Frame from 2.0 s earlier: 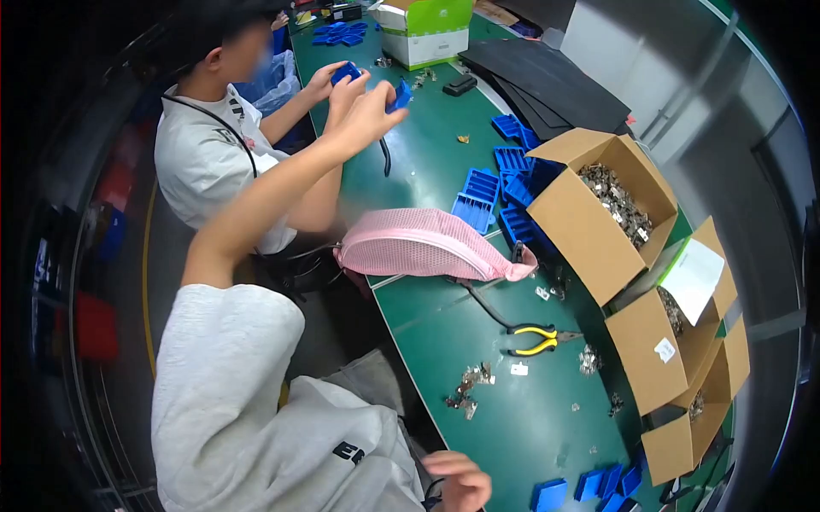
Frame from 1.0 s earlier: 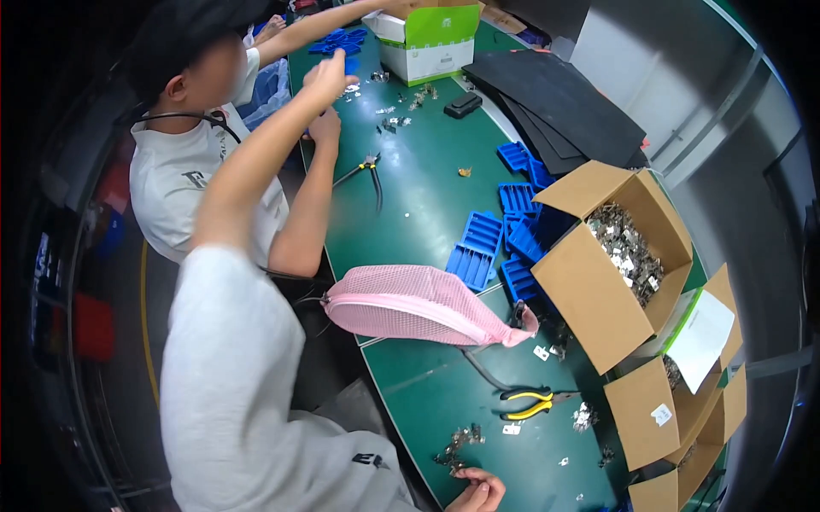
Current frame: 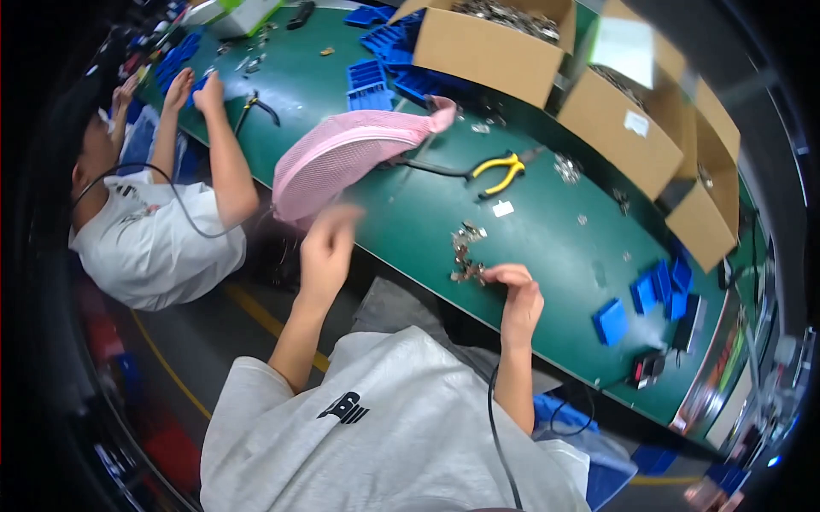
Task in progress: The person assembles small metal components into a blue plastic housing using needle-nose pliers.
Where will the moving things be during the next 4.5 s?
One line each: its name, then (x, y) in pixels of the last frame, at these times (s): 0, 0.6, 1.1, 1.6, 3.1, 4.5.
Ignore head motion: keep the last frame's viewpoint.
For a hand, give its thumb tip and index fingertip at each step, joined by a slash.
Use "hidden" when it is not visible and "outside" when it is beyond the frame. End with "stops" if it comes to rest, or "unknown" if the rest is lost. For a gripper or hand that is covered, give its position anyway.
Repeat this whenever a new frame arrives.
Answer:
blue plastic battery housing: (369, 99) (369, 99) (372, 91) (479, 147) (549, 203) (549, 204)
left hand: (347, 224)/(355, 215) (393, 155)/(398, 145) (368, 94)/(338, 93) (476, 144)/(467, 131) (457, 232)/(458, 224) (462, 268)/(465, 262)
right hand: (536, 284)/(498, 278) (562, 197)/(554, 189) (555, 197)/(554, 184) (509, 222)/(532, 182) (568, 204)/(546, 196) (569, 202)/(545, 192)

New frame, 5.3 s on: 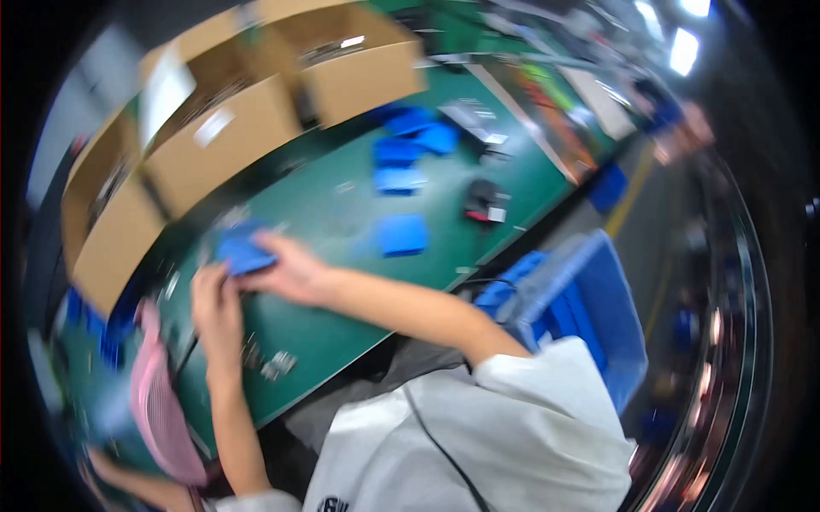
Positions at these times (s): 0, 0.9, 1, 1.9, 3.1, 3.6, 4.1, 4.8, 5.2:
blue plastic battery housing: (246, 247) (251, 249) (249, 252) (273, 218) (256, 273) (262, 267) (268, 233) (269, 233) (304, 200)
yellow and black needle-nose pliers: (200, 286) (200, 286) (200, 286) (200, 286) (200, 286) (200, 286) (200, 286) (186, 280) (246, 299)
small metal contact plate: hidden (227, 266) (228, 270) (256, 311) hidden hidden hidden hidden hidden
left hand: (226, 282)/(225, 270) (214, 269)/(217, 263) (214, 269)/(216, 261) (256, 322)/(257, 311) (239, 292)/(223, 279) (240, 289)/(232, 271) (197, 290)/(185, 282) (205, 292)/(200, 280) (251, 330)/(263, 292)
right hand: (259, 233)/(238, 240) (264, 228)/(239, 239) (264, 228)/(239, 239) (291, 198)/(250, 212) (287, 245)/(255, 220) (261, 232)/(243, 254) (261, 230)/(256, 218) (262, 242)/(256, 217) (288, 216)/(288, 186)

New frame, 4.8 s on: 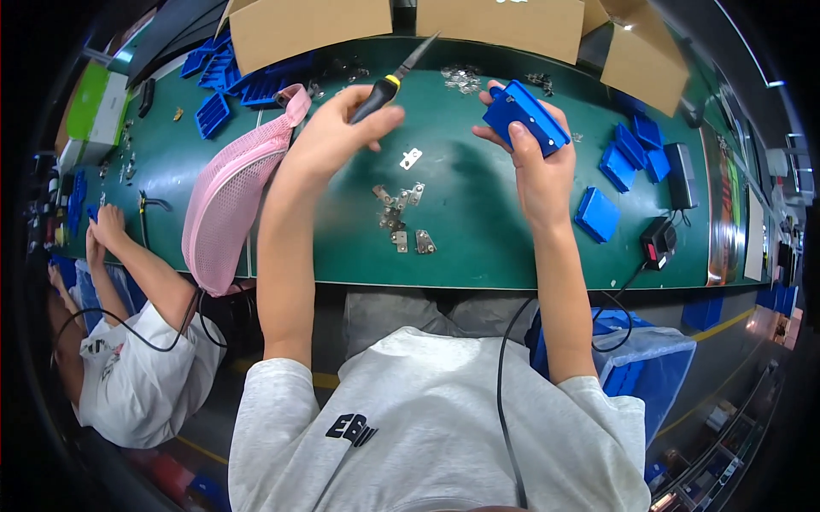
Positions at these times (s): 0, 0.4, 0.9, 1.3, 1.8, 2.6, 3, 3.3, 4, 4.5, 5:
blue plastic battery housing: (525, 119) (571, 122) (559, 123) (552, 124) (550, 124) (565, 154) (548, 113) stops
yellow and black needle-nose pliers: (384, 92) (470, 146) (472, 161) (472, 161) (470, 160) (478, 178) (472, 156) (484, 152) (489, 160) (488, 156) (498, 172)
left hand: (398, 117)/(388, 104) (429, 187)/(463, 163) (437, 211)/(472, 183) (437, 212)/(473, 183) (438, 200)/(469, 181) (451, 212)/(472, 210) (460, 195)/(485, 186) (462, 193)/(485, 184) (463, 200)/(491, 184) (463, 197)/(492, 185) (473, 205)/(499, 184)
right hand: (517, 121)/(518, 96) (549, 122)/(561, 98) (539, 126)/(550, 100) (536, 131)/(545, 103) (538, 132)/(544, 102) (560, 169)/(555, 139) (535, 124)/(537, 97) (537, 120)/(546, 95) (537, 123)/(544, 100) (541, 117)/(550, 99) (535, 122)/(545, 100)

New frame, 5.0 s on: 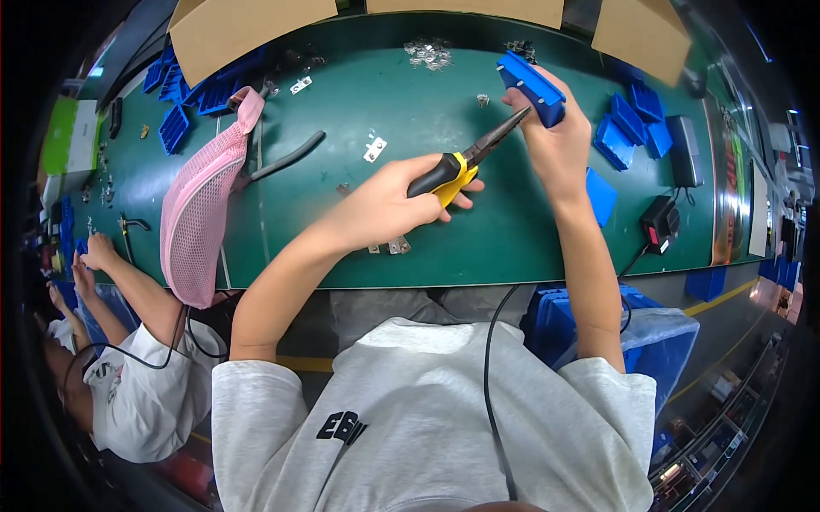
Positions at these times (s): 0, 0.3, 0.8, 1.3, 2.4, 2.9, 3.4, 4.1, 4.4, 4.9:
yellow and black needle-nose pliers: (454, 172) (453, 171) (449, 170) (449, 171) (452, 169) (430, 147) (428, 146) (427, 148) (427, 144) (434, 144)
left hand: (443, 199)/(474, 170) (441, 198)/(472, 170) (440, 197)/(470, 170) (429, 202)/(468, 169) (424, 203)/(466, 180) (416, 178)/(454, 147) (414, 176)/(449, 142) (410, 178)/(448, 145) (411, 180)/(449, 154) (420, 176)/(455, 148)

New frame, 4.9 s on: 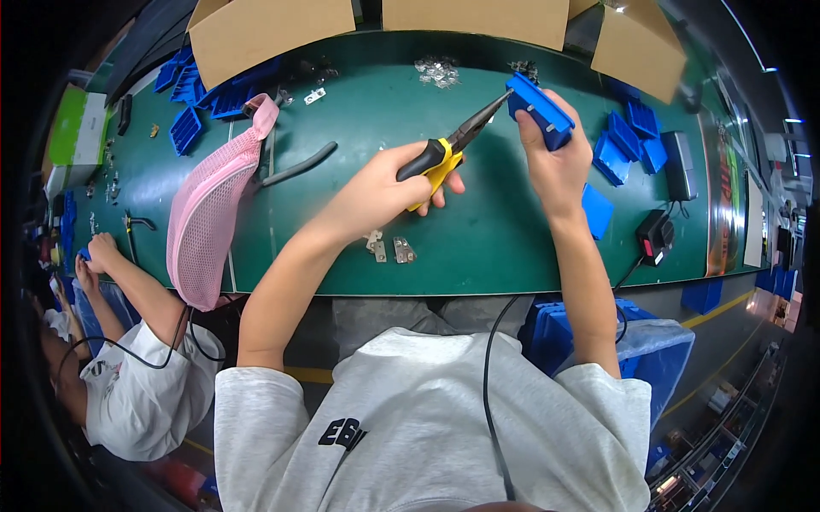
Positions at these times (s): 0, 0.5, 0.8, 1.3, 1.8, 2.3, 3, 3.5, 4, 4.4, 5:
blue plastic battery housing: (539, 110) (544, 105) (521, 110) (497, 139) (462, 136) (457, 139) (458, 137) (457, 134) (495, 153) (516, 159) (575, 166)
yellow and black needle-nose pliers: (441, 157) (420, 151) (369, 107) (365, 107) (360, 114) (360, 114) (360, 114) (360, 114) (360, 114) (363, 106) (427, 207)
left hand: (427, 187)/(459, 162) (417, 178)/(432, 166) (380, 128)/(367, 98) (372, 118)/(348, 89) (460, 163)/(448, 147) (413, 129)/(431, 150) (413, 123)/(434, 159) (415, 127)/(431, 162) (394, 121)/(383, 97) (373, 120)/(348, 91) (427, 234)/(453, 210)
right hand: (518, 113)/(537, 92) (536, 104)/(539, 85) (577, 96)/(505, 81) (524, 108)/(466, 112) (472, 136)/(495, 101) (501, 156)/(517, 111) (516, 145)/(510, 110) (510, 139)/(506, 107) (472, 170)/(491, 137) (493, 183)/(519, 142) (612, 127)/(550, 145)

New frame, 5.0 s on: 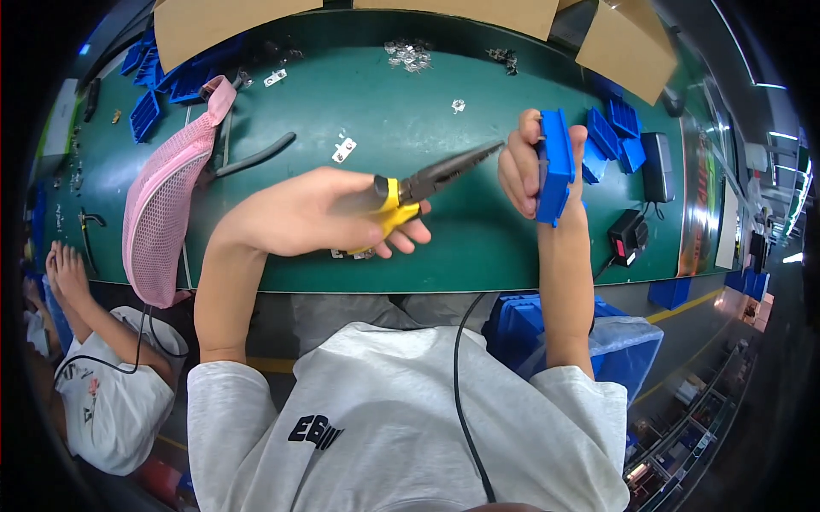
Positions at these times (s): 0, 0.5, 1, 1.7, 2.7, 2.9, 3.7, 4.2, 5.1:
blue plastic battery housing: (555, 166) (537, 175) (529, 179) (534, 175) (536, 181) (543, 185) (513, 179) (516, 130) (413, 330)
yellow and black needle-nose pliers: (388, 205) (399, 221) (398, 217) (390, 215) (389, 215) (388, 217) (371, 209) (315, 104) hidden
left hand: (387, 235)/(417, 207) (393, 253)/(428, 225) (392, 248)/(425, 228) (381, 247)/(417, 225) (381, 235)/(409, 234) (374, 243)/(404, 238) (375, 227)/(403, 222) (324, 129)/(323, 101) (410, 347)/(405, 315)
right hand: (599, 129)/(529, 142) (574, 140)/(506, 154) (561, 144)/(509, 152) (568, 139)/(508, 149) (550, 147)/(516, 156) (558, 154)/(510, 166) (540, 131)/(490, 140) (559, 95)/(514, 91) (413, 347)/(420, 316)

